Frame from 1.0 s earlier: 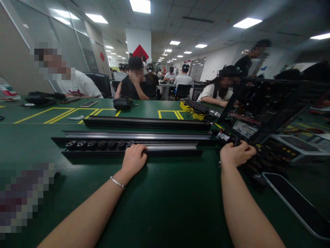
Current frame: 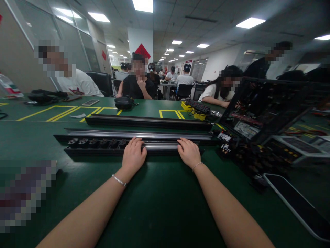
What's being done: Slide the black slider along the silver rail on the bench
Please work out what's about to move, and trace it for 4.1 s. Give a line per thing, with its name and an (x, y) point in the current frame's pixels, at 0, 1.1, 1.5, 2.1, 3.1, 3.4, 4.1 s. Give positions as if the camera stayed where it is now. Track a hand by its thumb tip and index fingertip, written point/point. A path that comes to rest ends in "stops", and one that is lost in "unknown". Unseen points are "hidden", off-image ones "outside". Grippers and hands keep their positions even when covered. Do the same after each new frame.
black slider: hidden (143, 144) (146, 144) (148, 144) (152, 144) (153, 144) (155, 144)

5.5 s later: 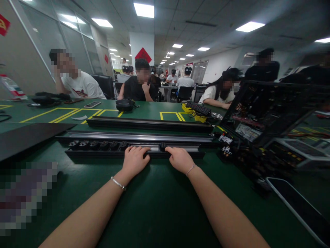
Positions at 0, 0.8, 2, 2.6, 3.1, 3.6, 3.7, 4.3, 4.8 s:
black slider: (162, 147) (169, 147) (174, 146) (178, 146) (179, 145) (181, 145) (182, 145) (185, 145) (188, 144)
right hand: (173, 155)/(165, 150) (177, 154)/(172, 151) (181, 151)/(177, 152) (186, 149)/(181, 152) (175, 147)/(180, 139) (180, 147)/(179, 142) (181, 147)/(180, 142) (184, 147)/(184, 141) (188, 147)/(187, 141)

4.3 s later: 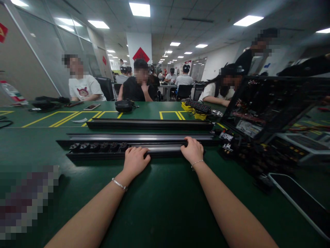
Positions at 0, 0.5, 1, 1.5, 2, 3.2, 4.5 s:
black slider: (186, 144) (189, 143) (193, 143) (197, 143) (199, 143) (232, 142) hidden
left hand: (149, 154)/(149, 152) (149, 154)/(149, 152) (149, 155)/(149, 152) (149, 154)/(149, 152) (148, 154)/(149, 152) (148, 154)/(149, 152) (141, 149)/(144, 146)
right hand: (185, 145)/(184, 140) (189, 146)/(187, 140) (191, 145)/(192, 140) (194, 146)/(194, 139) (197, 146)/(196, 139) (230, 144)/(230, 138) (178, 147)/(174, 143)

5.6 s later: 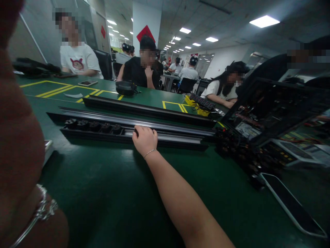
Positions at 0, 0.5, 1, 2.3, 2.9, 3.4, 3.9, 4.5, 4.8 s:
black slider: (136, 132) (135, 133) (136, 131) (143, 131) (145, 132) (146, 132) (148, 132) (152, 132) (153, 132)
right hand: (134, 132)/(133, 128) (133, 132)/(133, 128) (135, 131)/(135, 128) (141, 132)/(143, 131) (144, 133)/(145, 131) (143, 132)/(147, 131) (146, 133)/(149, 130) (150, 134)/(154, 130) (150, 133)/(155, 132)

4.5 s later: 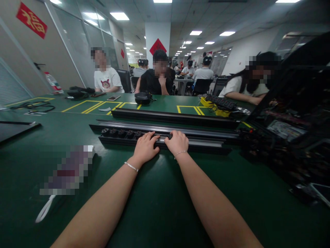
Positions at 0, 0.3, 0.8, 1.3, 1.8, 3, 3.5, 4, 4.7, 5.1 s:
black slider: (170, 136) (170, 136) (175, 136) (177, 136) (180, 136) (186, 137) (189, 137) (190, 138) (195, 137) (196, 138)
right hand: (168, 138)/(171, 135) (168, 138)/(172, 136) (172, 138)/(176, 134) (175, 138)/(179, 133) (178, 138)/(180, 133) (184, 139)/(188, 134) (186, 139)/(189, 134) (188, 139)/(191, 133) (193, 140)/(196, 134) (195, 140)/(199, 133)

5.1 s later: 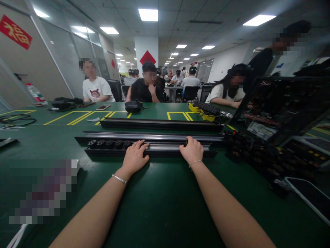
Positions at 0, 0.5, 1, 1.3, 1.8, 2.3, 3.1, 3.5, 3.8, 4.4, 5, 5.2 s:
black slider: (185, 143) (188, 143) (192, 144) (193, 144) (195, 144) (198, 144) (202, 144) (202, 144) (203, 144) (208, 144) stops
left hand: (147, 155)/(149, 144) (147, 155)/(149, 144) (147, 155)/(149, 144) (147, 155)/(149, 145) (147, 155)/(149, 146) (147, 155)/(149, 147) (146, 155)/(149, 148) (146, 155)/(147, 150) stops
right hand: (184, 145)/(187, 139) (186, 145)/(188, 138) (189, 145)/(194, 141) (190, 146)/(194, 141) (193, 146)/(196, 141) (195, 146)/(199, 139) (199, 146)/(203, 141) (199, 146)/(206, 141) (200, 146)/(206, 141) (206, 146)/(209, 141) stops

